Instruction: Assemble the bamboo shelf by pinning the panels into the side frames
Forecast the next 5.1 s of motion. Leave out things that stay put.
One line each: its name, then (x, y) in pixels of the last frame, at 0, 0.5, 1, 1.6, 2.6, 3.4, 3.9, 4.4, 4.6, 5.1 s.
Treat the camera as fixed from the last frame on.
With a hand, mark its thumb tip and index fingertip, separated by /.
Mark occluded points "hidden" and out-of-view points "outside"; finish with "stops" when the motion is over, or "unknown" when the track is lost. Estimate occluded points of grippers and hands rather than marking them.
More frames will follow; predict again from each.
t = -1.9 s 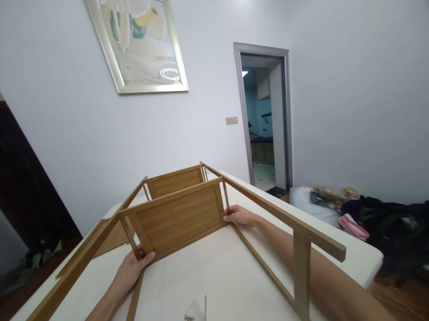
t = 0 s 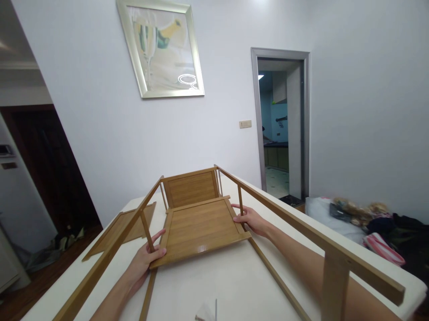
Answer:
bamboo shelf panel: (200, 228) (199, 231) (197, 227) (197, 224) (197, 219) (195, 204) (211, 179) (199, 200) (202, 199) (217, 199)
left hand: (167, 246)/(162, 228) (162, 243)/(169, 237) (152, 251)/(164, 237) (165, 245)/(163, 235) (164, 235)/(161, 229) (159, 230)/(154, 222) (162, 233)/(162, 226) (158, 235)/(162, 231) (154, 232)/(159, 233) (154, 228)/(157, 241)
right hand: (234, 219)/(231, 206) (232, 218)/(230, 213) (239, 225)/(228, 210) (230, 216)/(229, 208) (225, 220)/(224, 216) (223, 208)/(221, 202) (232, 199)/(235, 199) (218, 212)/(220, 209) (215, 221)/(215, 210) (218, 226)/(221, 221)

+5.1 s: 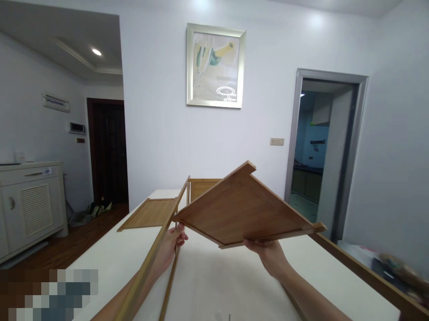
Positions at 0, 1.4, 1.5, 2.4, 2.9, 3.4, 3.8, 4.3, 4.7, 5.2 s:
bamboo shelf panel: (245, 212) (236, 220) (234, 223) (220, 231) (221, 228) (223, 226) (223, 223) stops
left hand: (183, 223)/(182, 236) (191, 230)/(190, 231) (190, 229)/(190, 231) (183, 221)/(182, 220) (188, 232)/(184, 226) (191, 238)/(186, 229) stops
right hand: (244, 240)/(246, 237) (235, 251)/(234, 234) (242, 248)/(241, 229) (259, 245)/(262, 244) (258, 241)/(263, 241) (261, 238)/(266, 239) (260, 243)/(262, 244) (263, 239)/(266, 241) (264, 237)/(265, 239) (261, 239)/(262, 242)

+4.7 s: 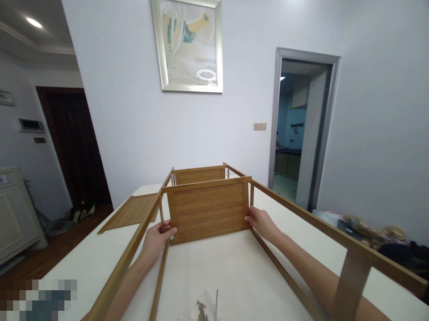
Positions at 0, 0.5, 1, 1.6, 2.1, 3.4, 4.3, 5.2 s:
right hand: (248, 217)/(248, 218) (246, 218)/(247, 221) (246, 221)/(247, 223) (246, 210)/(247, 203) (244, 212)/(248, 209) (241, 218)/(243, 213) (243, 221)/(242, 214) (238, 218)/(242, 214)

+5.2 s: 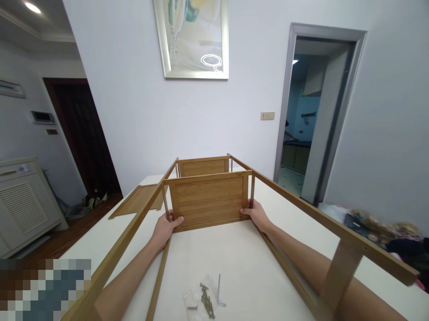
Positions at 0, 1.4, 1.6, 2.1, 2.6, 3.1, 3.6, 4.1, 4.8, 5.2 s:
small metal screw: hidden hidden hidden (202, 289) (215, 232) (258, 192) (256, 181) hidden hidden hidden
right hand: (241, 210)/(245, 205) (204, 281)/(201, 270) (201, 296)/(193, 280) (202, 298)/(198, 286) (217, 232)/(218, 230) (260, 184)/(261, 187) (260, 173)/(261, 177) (258, 170)/(261, 174) stops

